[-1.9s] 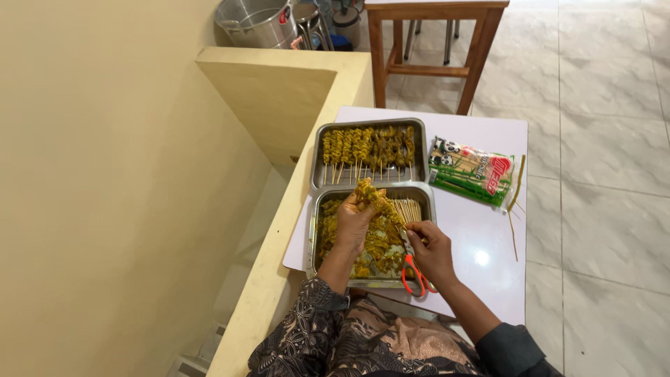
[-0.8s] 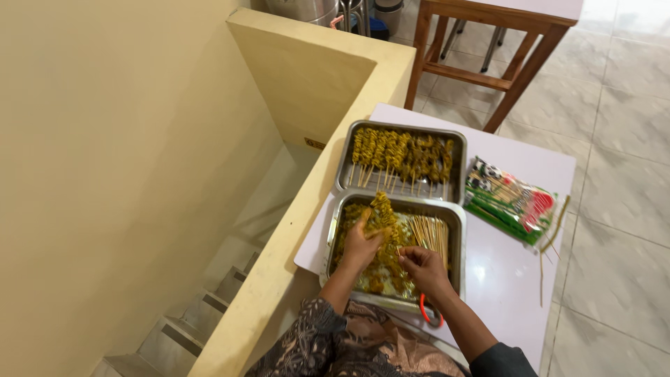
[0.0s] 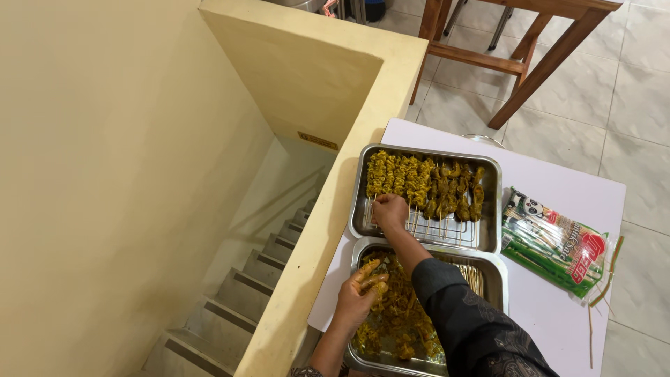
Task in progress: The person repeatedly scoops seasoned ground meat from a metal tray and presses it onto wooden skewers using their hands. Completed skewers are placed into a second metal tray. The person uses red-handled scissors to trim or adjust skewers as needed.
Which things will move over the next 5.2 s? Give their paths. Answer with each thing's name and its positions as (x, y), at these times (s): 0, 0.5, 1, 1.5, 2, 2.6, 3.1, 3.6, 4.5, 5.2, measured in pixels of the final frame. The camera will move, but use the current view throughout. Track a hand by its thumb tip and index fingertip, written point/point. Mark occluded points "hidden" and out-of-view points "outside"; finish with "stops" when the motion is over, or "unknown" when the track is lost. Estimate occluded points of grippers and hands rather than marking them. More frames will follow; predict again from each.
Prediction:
full skewer of yellow meat: (378, 180) (356, 172) stops
red-handled scissors: (457, 356) (457, 356) (457, 356) (457, 356) (459, 307) (461, 319) (448, 325) (426, 326) (427, 328) (427, 333)
long strip of yellow meat: hidden hidden hidden hidden hidden hidden (353, 249) (372, 258) (378, 268) (376, 270)
left hand: (384, 286)/(377, 264) (378, 283)/(373, 261) (376, 273)/(372, 251) (360, 242)/(355, 220) (351, 236)/(354, 218) (344, 241)/(344, 236) (354, 250)/(356, 231) (374, 264)/(366, 242) (381, 260)/(375, 252) (380, 268)/(369, 253)
right hand: (374, 202)/(375, 202) (395, 210)/(407, 210) (406, 202)/(408, 202) (446, 263)/(451, 265) (447, 309)/(459, 299) (449, 320)/(463, 301) (442, 334)/(448, 303) (420, 333)/(415, 309) (415, 327)/(413, 303) (413, 334)/(412, 316)

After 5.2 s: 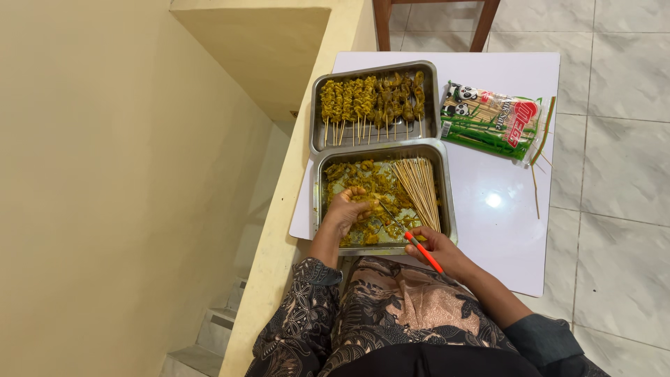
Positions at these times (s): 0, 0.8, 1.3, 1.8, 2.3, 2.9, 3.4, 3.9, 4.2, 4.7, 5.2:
red-handled scissors: (408, 236) (415, 239) (414, 237) (412, 239) (422, 233) (418, 242) stops
wooden skewer: hidden hidden hidden hidden hidden hidden (416, 182) (421, 201) (424, 206) (429, 215) (423, 210)
left hand: (374, 201)/(365, 193) (372, 198)/(376, 189) (377, 204)/(377, 190) (377, 209)/(378, 182) (360, 208)/(361, 193) (378, 208)/(382, 201) (346, 207)/(352, 192) (396, 213)/(388, 207) (373, 203)/(373, 200) (365, 194)/(372, 188) (372, 195)/(375, 191)
right hand: (405, 250)/(406, 240) (411, 251)/(413, 242) (409, 249)/(410, 244) (408, 251)/(408, 245) (421, 246)/(432, 230) (430, 227)/(430, 229) (420, 208)/(434, 212) (422, 225)/(424, 227) (423, 229)/(426, 231) (434, 219)/(431, 217) (422, 212)/(416, 208)

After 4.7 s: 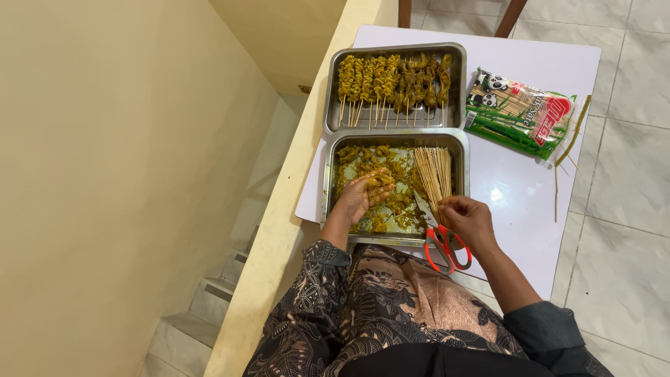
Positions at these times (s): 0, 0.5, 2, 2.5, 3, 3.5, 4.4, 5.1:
piece of yellow seasoned meat: (381, 183) (389, 188) (396, 182) (393, 181) (400, 186) (403, 189) (385, 195) (390, 186)
left hand: (376, 176)/(383, 170) (384, 177)/(386, 174) (393, 186)/(392, 179) (391, 185)/(397, 174) (396, 184)/(388, 172) (397, 189)/(400, 178) (389, 194)/(381, 190) (389, 179)/(388, 174)
right hand: (444, 207)/(440, 204) (434, 199)/(428, 195) (424, 197)/(423, 192) (427, 196)/(426, 191) (420, 196)/(424, 191) (409, 201)/(417, 196) (429, 206)/(430, 205) (432, 205)/(427, 196)

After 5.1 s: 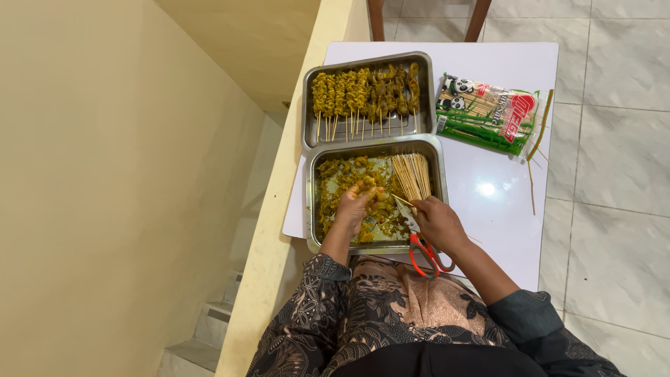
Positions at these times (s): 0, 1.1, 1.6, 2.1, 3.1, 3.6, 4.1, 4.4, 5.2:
wooden skewer: (429, 215) (425, 208) (424, 210) (424, 211) (423, 208) (423, 208) (421, 209) (415, 210) (424, 205)
left hand: (375, 189)/(374, 184) (374, 198)/(378, 186) (368, 201)/(378, 187) (374, 200)/(377, 192) (367, 195)/(369, 190) (370, 197)/(373, 191) stops

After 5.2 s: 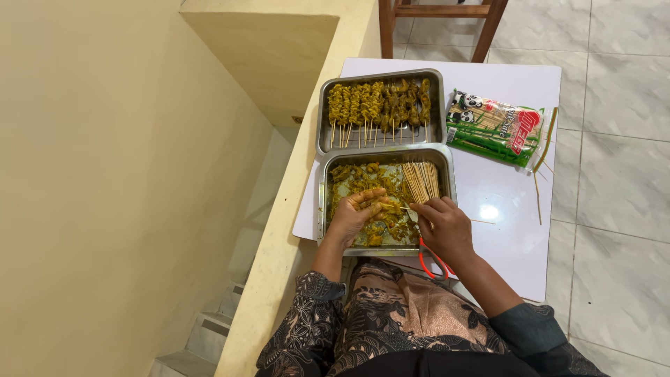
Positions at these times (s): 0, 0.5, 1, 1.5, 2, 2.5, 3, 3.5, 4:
wooden skewer: (429, 212) (428, 211) (424, 215) (402, 203) (427, 191) (431, 196) (429, 198) stops
piece of yellow seasoned meat: (385, 205) (383, 205) (386, 202) (368, 188) (424, 189) (428, 195) (426, 196) stops
left hand: (380, 203)/(383, 192) (384, 203)/(389, 194) (386, 201)/(390, 193) (364, 184)/(367, 177) (379, 203)/(375, 199) (390, 215)/(390, 203) (396, 215)/(391, 218) (397, 226)/(389, 216) (393, 225)/(393, 220)
right hand: (420, 214)/(412, 207) (418, 216)/(411, 206) (416, 214)/(407, 206) (411, 210)/(410, 203) (439, 203)/(437, 195) (443, 207)/(442, 201) stops

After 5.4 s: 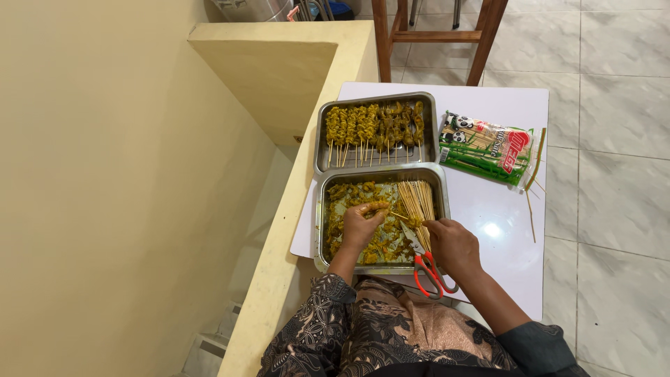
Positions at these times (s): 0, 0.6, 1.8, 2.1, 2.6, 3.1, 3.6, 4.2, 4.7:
wooden skewer: (418, 222) (419, 220) (427, 217) (439, 218) (438, 218) (437, 219) (433, 220) (424, 225) (421, 226)
piece of yellow seasoned meat: (416, 222) (417, 220) (427, 217) (440, 218) (439, 218) (437, 219) (434, 220) (427, 226) (423, 227)
piece of yellow seasoned meat: (381, 208) (381, 206) (417, 212) (431, 212) (429, 214) (426, 215) (424, 217) (415, 222) (413, 223)
piece of yellow seasoned meat: hidden hidden hidden hidden hidden (346, 221) (356, 217) (367, 215) (376, 213)
left hand: (384, 214)/(386, 204) (381, 207)/(380, 197) (404, 212)/(400, 203) (353, 222)/(352, 213) (351, 231)/(342, 223) (348, 227)/(343, 213) (353, 216)/(355, 203) (368, 220)/(367, 209) (371, 219)/(369, 212)
right hand: (430, 230)/(425, 224) (432, 229)/(427, 224) (442, 228)/(439, 221) (456, 228)/(453, 223) (454, 228)/(451, 223) (451, 227)/(448, 223) (449, 230)/(446, 225) (441, 234)/(439, 229) (438, 235)/(435, 230)

